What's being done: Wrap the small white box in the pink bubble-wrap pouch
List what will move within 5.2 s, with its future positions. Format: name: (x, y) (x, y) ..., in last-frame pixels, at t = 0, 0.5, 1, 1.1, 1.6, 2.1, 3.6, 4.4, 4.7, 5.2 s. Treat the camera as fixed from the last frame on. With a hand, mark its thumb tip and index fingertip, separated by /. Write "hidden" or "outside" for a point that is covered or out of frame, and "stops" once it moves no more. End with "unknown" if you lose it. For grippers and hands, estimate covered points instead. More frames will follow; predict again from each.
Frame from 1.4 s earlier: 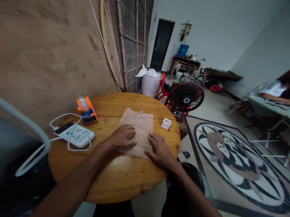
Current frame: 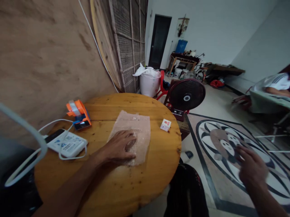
small white box: (166, 125) (165, 126) (130, 127) (134, 128) (133, 133) (132, 134) (130, 135) (132, 133) (131, 134) (131, 136)
pink bubble-wrap pouch: (131, 136) (131, 136) (131, 136) (131, 136) (131, 136) (131, 136) (130, 128) (133, 126) (134, 128) (135, 129)
left hand: (133, 155)/(136, 142) (135, 156)/(137, 141) (135, 152)/(140, 137) (132, 149)/(139, 136) (122, 135)/(129, 131) (125, 140)/(132, 129) (126, 127)/(133, 133) unknown

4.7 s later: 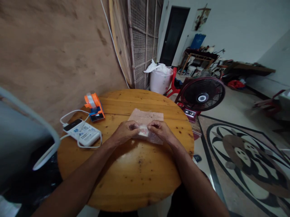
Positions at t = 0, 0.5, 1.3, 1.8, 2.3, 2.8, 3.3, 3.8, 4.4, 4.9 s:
small white box: (143, 131) (143, 133) (143, 134) (143, 134) (143, 134) (142, 134) (140, 135) (139, 134) stops
left hand: (139, 130)/(139, 132) (139, 131)/(138, 132) (142, 131)/(140, 131) (140, 129)/(139, 132) (140, 130)/(139, 132) (142, 130)/(139, 133) (140, 130)/(140, 129) (137, 126)/(133, 129) (136, 128)/(127, 133) (135, 131)/(127, 135)
right hand: (148, 128)/(149, 129) (148, 129)/(148, 130) (147, 130)/(148, 131) (147, 129)/(148, 131) (147, 128)/(147, 128) (141, 138)/(141, 141) (141, 141)/(140, 138) (140, 143)/(141, 139) stops

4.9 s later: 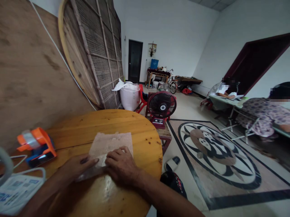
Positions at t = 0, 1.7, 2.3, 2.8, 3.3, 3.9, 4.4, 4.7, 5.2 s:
small white box: (102, 162) (110, 157) (104, 161) (104, 160) (103, 162) (105, 161) (107, 161) (109, 160) (112, 159)
pink bubble-wrap pouch: (109, 149) (114, 145) (104, 150) (109, 147) (113, 146) (111, 146) (113, 146) (114, 146) (117, 150)
left hand: (99, 158)/(90, 167) (96, 159)/(96, 155) (98, 158)/(97, 153) (102, 154)/(102, 153) (103, 153)/(102, 149) (105, 152)/(105, 149) (103, 160)/(106, 152) (107, 160)/(110, 157) (110, 161)/(113, 163)
right hand: (106, 169)/(108, 165) (107, 168)/(106, 164) (106, 169)/(104, 164) (106, 169)/(104, 164) (106, 168)/(103, 163) (107, 169)/(102, 166) (112, 166)/(107, 157) (114, 164)/(109, 157) (132, 153)/(132, 148)

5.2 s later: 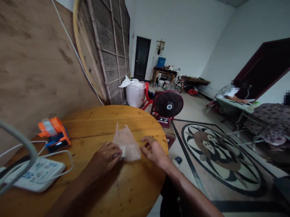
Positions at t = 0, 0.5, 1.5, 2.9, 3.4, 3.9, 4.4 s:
pink bubble-wrap pouch: (126, 143) (127, 142) (121, 140) (122, 138) stops
left hand: (120, 153)/(122, 154) (120, 153)/(122, 155) (119, 156)/(122, 156) (120, 143)/(118, 146) (121, 139)/(120, 141) (122, 138)/(121, 135) (117, 153)/(125, 147)
right hand: (141, 147)/(141, 142) (138, 151)/(141, 155) (123, 147)/(125, 152) (121, 156)/(117, 157) (121, 157)/(119, 157) (121, 156)/(119, 155) (121, 156)/(118, 154)

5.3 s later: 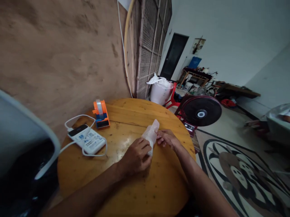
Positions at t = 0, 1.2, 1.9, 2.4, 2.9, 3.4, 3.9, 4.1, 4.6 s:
small white box: hidden (150, 148) hidden hidden hidden hidden (144, 153) (144, 151) (144, 151)
pink bubble-wrap pouch: (151, 136) (151, 133) (152, 140) (152, 146) (149, 151) (146, 155) (145, 149) (144, 147) (145, 146)
left hand: (149, 156)/(151, 154) (150, 155)/(153, 153) (148, 153)/(152, 152) (149, 154)/(150, 150) (147, 153)/(149, 142) (147, 154)/(148, 146) (144, 147)/(143, 147) (144, 146)/(145, 143) (146, 150)/(150, 140)
right hand: (155, 131)/(157, 136) (153, 126)/(153, 127) (153, 139)/(156, 141) (152, 149)/(151, 148) (152, 156)/(148, 153) (151, 160)/(145, 154) (145, 162)/(146, 146) (143, 157)/(145, 146) (147, 149)/(145, 141)

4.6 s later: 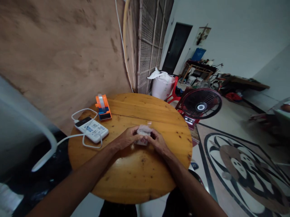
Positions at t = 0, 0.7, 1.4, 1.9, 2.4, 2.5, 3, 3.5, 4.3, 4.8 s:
left hand: (144, 137)/(148, 129) (144, 135)/(147, 132) (145, 134)/(146, 132) (145, 132)/(146, 131) (143, 131)/(145, 130) (143, 131)/(145, 130) (142, 129)/(144, 129) (141, 128)/(144, 126) (139, 130)/(143, 123) (138, 129)/(140, 122)
right hand: (145, 136)/(144, 130) (146, 135)/(143, 132) (147, 135)/(143, 132) (148, 138)/(143, 133) (149, 140)/(142, 134) (149, 140)/(143, 134) (146, 144)/(151, 127) (146, 141)/(146, 131) (146, 141)/(148, 129) (147, 142)/(150, 126)

